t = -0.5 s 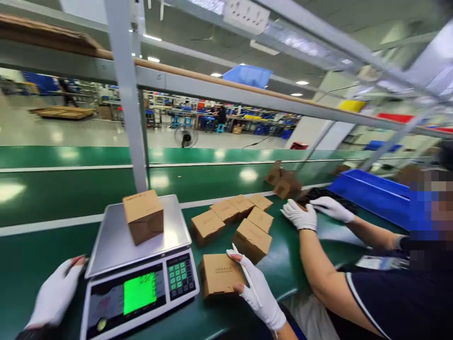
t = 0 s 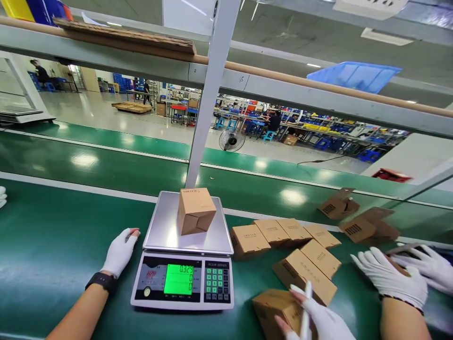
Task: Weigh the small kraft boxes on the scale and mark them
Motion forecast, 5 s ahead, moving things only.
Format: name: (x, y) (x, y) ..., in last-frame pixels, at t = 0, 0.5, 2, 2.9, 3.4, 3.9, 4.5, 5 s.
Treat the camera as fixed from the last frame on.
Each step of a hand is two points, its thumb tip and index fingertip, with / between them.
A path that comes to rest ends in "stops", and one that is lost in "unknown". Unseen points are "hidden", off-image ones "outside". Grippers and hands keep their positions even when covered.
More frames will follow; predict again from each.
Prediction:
small kraft box: (196, 211) (196, 211) (177, 213) (169, 219) hidden hidden outside outside
small kraft box: hidden hidden (223, 201) (223, 201) (223, 201) (223, 201) (216, 202) (174, 215)
small kraft box: (304, 277) (304, 277) (304, 277) (304, 277) (304, 277) (294, 279) (286, 270) (217, 198)
white marker pen: hidden hidden (201, 189) (258, 241) (289, 270) (310, 316) (319, 282) (211, 198)
left hand: (138, 232)/(139, 232) (162, 212)/(154, 194) (183, 228)/(173, 195) (180, 226)/(171, 205) unknown

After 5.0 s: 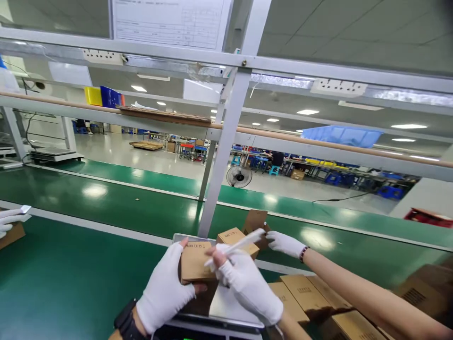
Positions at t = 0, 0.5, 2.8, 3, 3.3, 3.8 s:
small kraft box: (197, 266) (193, 263) (130, 250) stops
small kraft box: (237, 243) (237, 243) (237, 243) (238, 246) (205, 257) (201, 272)
small kraft box: (289, 304) (289, 304) hidden outside (260, 286) (241, 251)
white marker pen: (235, 247) (217, 235) hidden outside (273, 270) (226, 241)
left hand: (197, 284)/(186, 238) (198, 283)/(190, 241) (231, 246)/(218, 222) (241, 260)/(230, 229) (203, 266)/(196, 234) (200, 286)/(188, 242)
right hand: (221, 241)/(212, 246) (198, 238)/(204, 260) unknown

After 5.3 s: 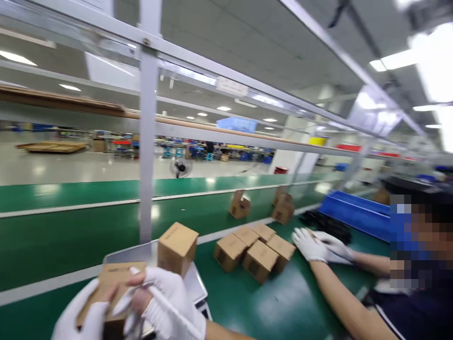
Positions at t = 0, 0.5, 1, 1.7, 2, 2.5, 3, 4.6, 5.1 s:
small kraft box: (119, 293) outside outside stops
small kraft box: (178, 248) (178, 248) (178, 248) (147, 270) (145, 292) (144, 287) (147, 285) hidden hidden
small kraft box: (230, 251) (233, 248) (236, 292) (208, 274) (175, 279) (186, 252) stops
small kraft box: (260, 261) (260, 261) (260, 261) (260, 261) (260, 261) (260, 261) (260, 261) (260, 261) (228, 311)
white marker pen: (170, 307) (238, 252) (251, 282) (213, 254) (162, 253) (160, 249) (161, 248) outside (247, 308)
right hand: (140, 294)/(129, 283) (233, 244)/(229, 241) (240, 293)/(239, 274) (200, 260)/(199, 242) (154, 252)/(151, 254) (135, 257)/(147, 284) (137, 257)/(147, 281) outside (232, 303)/(231, 285)

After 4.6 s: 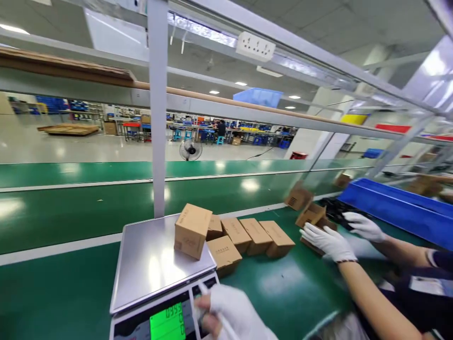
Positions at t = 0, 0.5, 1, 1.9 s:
small kraft box: (193, 230) (193, 230) (193, 222) (147, 257)
small kraft box: (223, 255) (234, 276) (275, 298) (187, 226)
white marker pen: (218, 314) (251, 277) (311, 300) (162, 214)
right hand: (205, 315)/(199, 301) (236, 272)/(236, 257) (285, 296)/(291, 278) (144, 227)/(151, 243)

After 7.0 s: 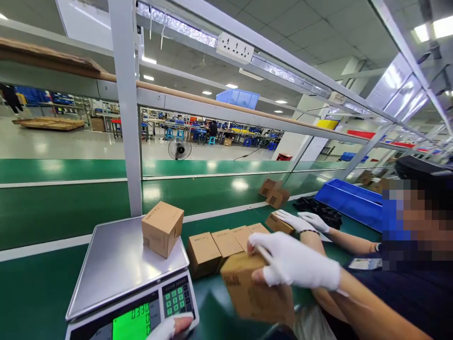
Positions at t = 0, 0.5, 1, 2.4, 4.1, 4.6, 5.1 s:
small kraft box: (163, 228) (163, 228) (164, 220) (94, 261) outside hidden hidden
small kraft box: (256, 288) (221, 298) (223, 277) (163, 222) (163, 222) (124, 237) (108, 262)
small kraft box: (204, 253) (204, 253) (204, 253) (204, 253) hidden (188, 264) (158, 219)
white marker pen: (268, 257) (233, 328) (259, 299) (122, 217) hidden (203, 268) (130, 221)
right hand: (257, 275)/(253, 257) (221, 313)/(229, 287) (232, 273)/(244, 257) (97, 231)/(106, 249) unknown

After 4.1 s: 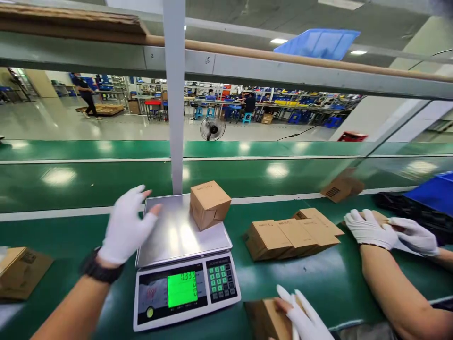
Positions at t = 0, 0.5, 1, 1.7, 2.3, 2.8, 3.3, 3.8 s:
small kraft box: (210, 204) (174, 212) (163, 232) (160, 234) (164, 230) (115, 241) (64, 253) (64, 253)
small kraft box: hidden (238, 248) (204, 200) (204, 200) (204, 200) (204, 200) (204, 200) (196, 202)
small kraft box: (268, 239) (268, 239) (268, 239) (268, 239) (268, 239) (268, 239) (260, 252) (260, 239)
white marker pen: hidden (258, 256) (184, 200) (176, 198) (192, 203) (234, 249) (265, 283) (293, 268)
left hand: (157, 208)/(149, 194) (176, 217)/(164, 192) (162, 245)/(150, 212) (161, 247)/(152, 213) (165, 247)/(149, 218) unknown

